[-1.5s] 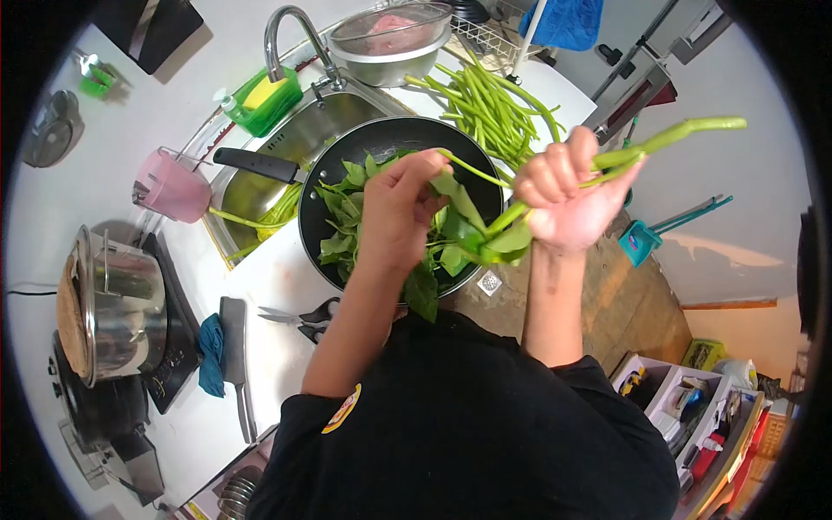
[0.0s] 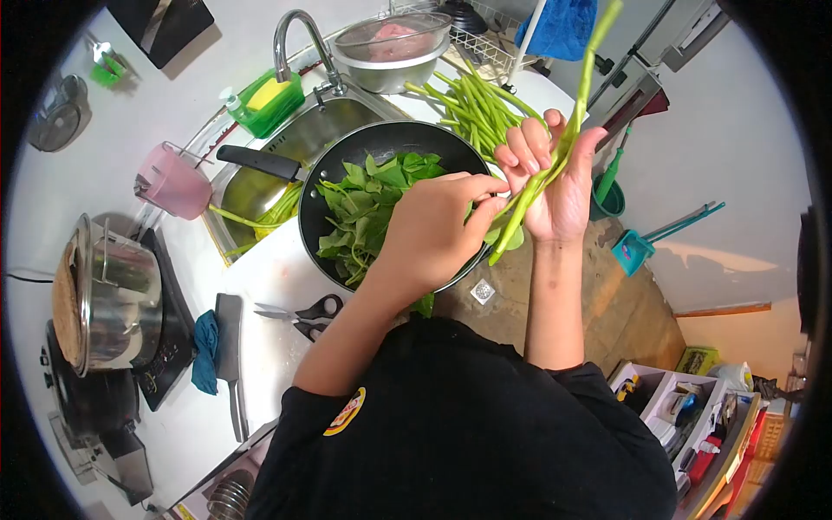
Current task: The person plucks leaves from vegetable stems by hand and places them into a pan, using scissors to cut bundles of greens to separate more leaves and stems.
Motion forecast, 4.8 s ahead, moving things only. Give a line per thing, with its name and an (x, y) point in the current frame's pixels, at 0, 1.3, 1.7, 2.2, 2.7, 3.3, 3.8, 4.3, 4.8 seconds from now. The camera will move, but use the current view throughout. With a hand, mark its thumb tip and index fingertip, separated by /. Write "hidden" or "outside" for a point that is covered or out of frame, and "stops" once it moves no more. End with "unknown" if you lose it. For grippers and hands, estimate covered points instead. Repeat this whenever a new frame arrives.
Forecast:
leafy water spinach stalk: (556, 159) (540, 121) (534, 91) (501, 101) hidden hidden hidden hidden hidden
leafy water spinach stalk: (254, 225) (254, 225) (254, 225) (254, 225) (262, 219) (194, 199) (408, 120) (535, 151) (520, 153)
left hand: (501, 207)/(498, 193) (412, 180)/(411, 157) (320, 204)/(315, 176) (217, 250)/(215, 244) (252, 200)/(253, 208) (122, 201)/(137, 207) (246, 161)/(257, 141) (452, 213)/(453, 203) (427, 160)/(440, 161)
right hand: (607, 131)/(557, 118) (549, 118)/(512, 104) (535, 98)/(526, 82) (505, 106)/(520, 88) (521, 124)/(521, 107) (397, 145)/(386, 131) (365, 125)/(364, 142) (531, 125)/(515, 149) (507, 167)/(488, 186)

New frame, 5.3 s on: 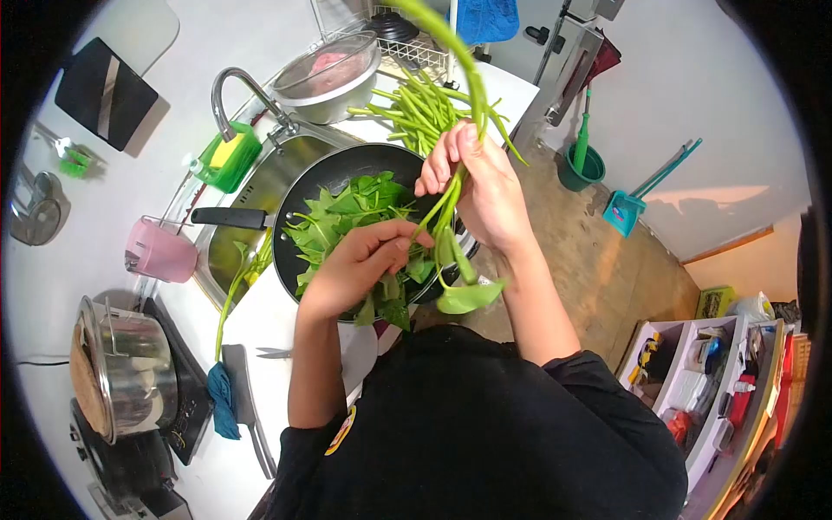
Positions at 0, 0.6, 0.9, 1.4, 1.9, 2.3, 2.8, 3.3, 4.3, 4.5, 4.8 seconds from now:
leafy water spinach stalk: (473, 140) (451, 131) (441, 133) (426, 138) (438, 143) (446, 133) (450, 134) (445, 130) (378, 156) (378, 156) (472, 140)
left hand: (407, 237)/(417, 251) (386, 188)/(400, 176) (420, 215)/(426, 201) (399, 209)/(409, 199) (403, 203)/(390, 184) (390, 213)/(399, 229) (375, 196)/(387, 201) (337, 192)/(348, 177) (348, 188)/(362, 176) (335, 186)/(348, 186) (347, 190)/(356, 178)
right hand: (473, 125)/(454, 156) (442, 134)/(416, 163) (428, 139)/(410, 162) (436, 139)/(412, 151) (427, 130)/(433, 132) (420, 133)/(427, 132) (421, 131)/(413, 141) (412, 139)/(399, 155) (359, 167)/(343, 172) (367, 148)/(346, 158) (495, 67)/(454, 72)

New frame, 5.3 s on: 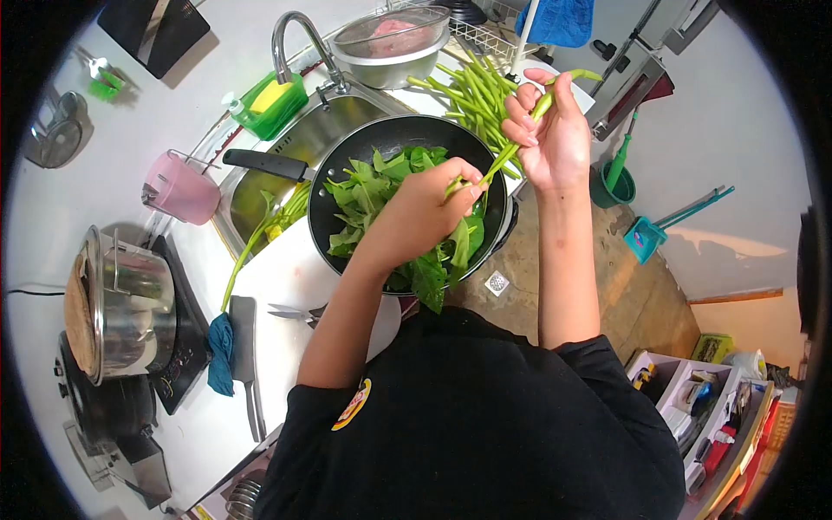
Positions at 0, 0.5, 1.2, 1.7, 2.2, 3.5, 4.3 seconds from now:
leafy water spinach stalk: (520, 136) (539, 141) (518, 135) (544, 132) (504, 124) (487, 111) (492, 101)
left hand: (474, 191)/(472, 198) (439, 166)/(458, 159) (454, 199)/(457, 206) (444, 200)/(454, 199) (478, 176)/(468, 156) (426, 142)/(441, 163) (430, 174)/(432, 195)
right hand: (571, 76)/(530, 73) (565, 81)/(536, 85) (549, 81)/(513, 85) (592, 84)/(563, 80) (543, 85)/(507, 96) (455, 140)/(426, 115) (494, 100)/(488, 123)

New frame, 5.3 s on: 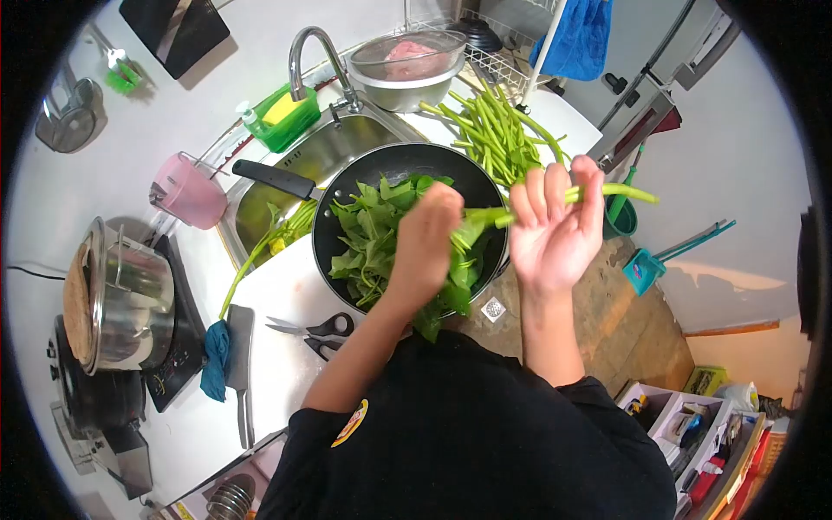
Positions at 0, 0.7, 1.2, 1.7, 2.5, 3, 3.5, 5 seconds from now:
leafy water spinach stalk: (539, 205) (544, 117) (511, 124) hidden hidden hidden hidden hidden
leafy water spinach stalk: (252, 255) (252, 255) (250, 255) (205, 239) (544, 179) (539, 190) (591, 197) (509, 162)
left hand: (446, 200)/(450, 210) (395, 182)/(394, 156) (239, 270)/(235, 265) (173, 243)/(184, 226) (412, 194)/(423, 181) (476, 230)/(481, 217) (359, 173)/(368, 174) (467, 209)/(454, 190)
right hand: (609, 177)/(593, 166) (529, 115)/(540, 100) (497, 113)/(513, 99) (290, 213)/(277, 179) (564, 145)/(540, 169) (567, 153)/(539, 176) (638, 189)/(605, 196) (514, 160)/(477, 144)

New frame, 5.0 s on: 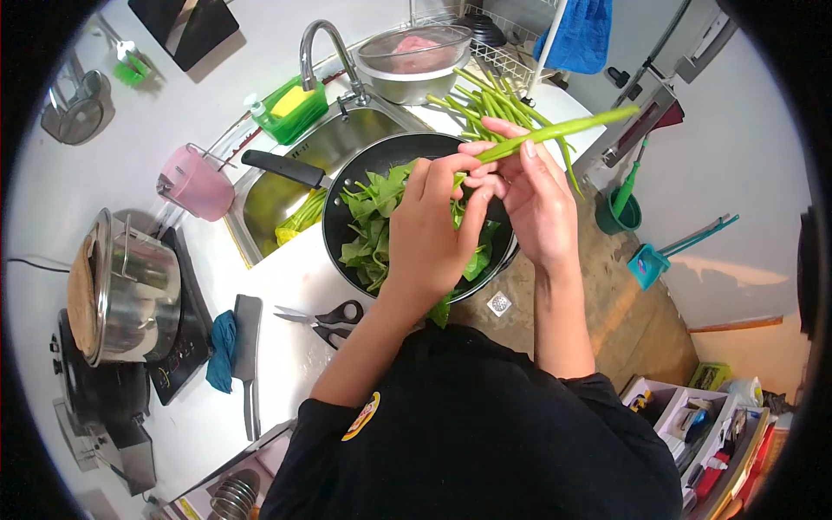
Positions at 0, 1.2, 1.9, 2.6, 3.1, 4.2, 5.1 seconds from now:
leafy water spinach stalk: (520, 142) (508, 156) (517, 123) (518, 117) hidden hidden hidden
curved leafy water spinach stalk: hidden hidden hidden hidden (312, 211) (264, 226) (542, 134)
left hand: (480, 186)/(467, 168) (465, 184)/(463, 172) (433, 185)/(431, 166) (265, 213)/(266, 211) (310, 234)/(305, 232) (205, 270)/(202, 230) (488, 198)/(491, 181)
right hand: (524, 139)/(489, 125) (470, 166)/(462, 152) (519, 142)/(520, 155) (513, 122)/(523, 106) (554, 157)/(560, 145) (332, 211)/(313, 185) (540, 143)/(526, 147)

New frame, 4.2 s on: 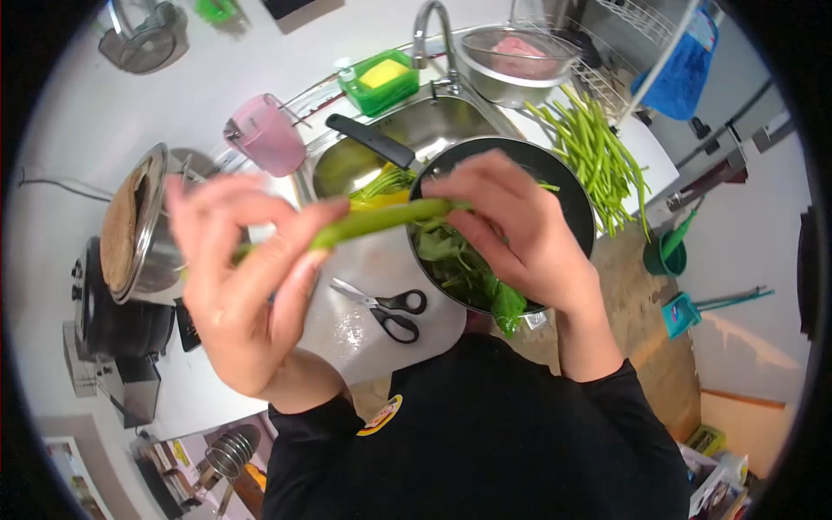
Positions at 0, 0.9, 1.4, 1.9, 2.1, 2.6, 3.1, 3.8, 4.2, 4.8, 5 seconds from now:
curved leafy water spinach stalk: (397, 214) (654, 189) (650, 183) (643, 180) (652, 184) (660, 196) (650, 192) (623, 190) (621, 189) (672, 202) (673, 205)
left hand: (313, 248)/(324, 202) (594, 234)/(600, 218) (585, 208)/(589, 202) (557, 230)/(553, 223) (548, 210)/(554, 205) (529, 187)/(538, 181) (553, 253)/(561, 254) (579, 235)/(588, 218) (567, 226)/(573, 221) (581, 234)/(590, 235) (581, 247)/(590, 257)
right hand: (464, 213)/(454, 182) (651, 198)/(638, 196) (639, 190)/(630, 184) (646, 181)/(635, 176) (652, 187)/(641, 181) (650, 199)/(639, 191) (658, 192)/(644, 185) (624, 200)/(607, 183) (616, 209)/(602, 190) (670, 208)/(665, 189) (674, 214)/(669, 194)

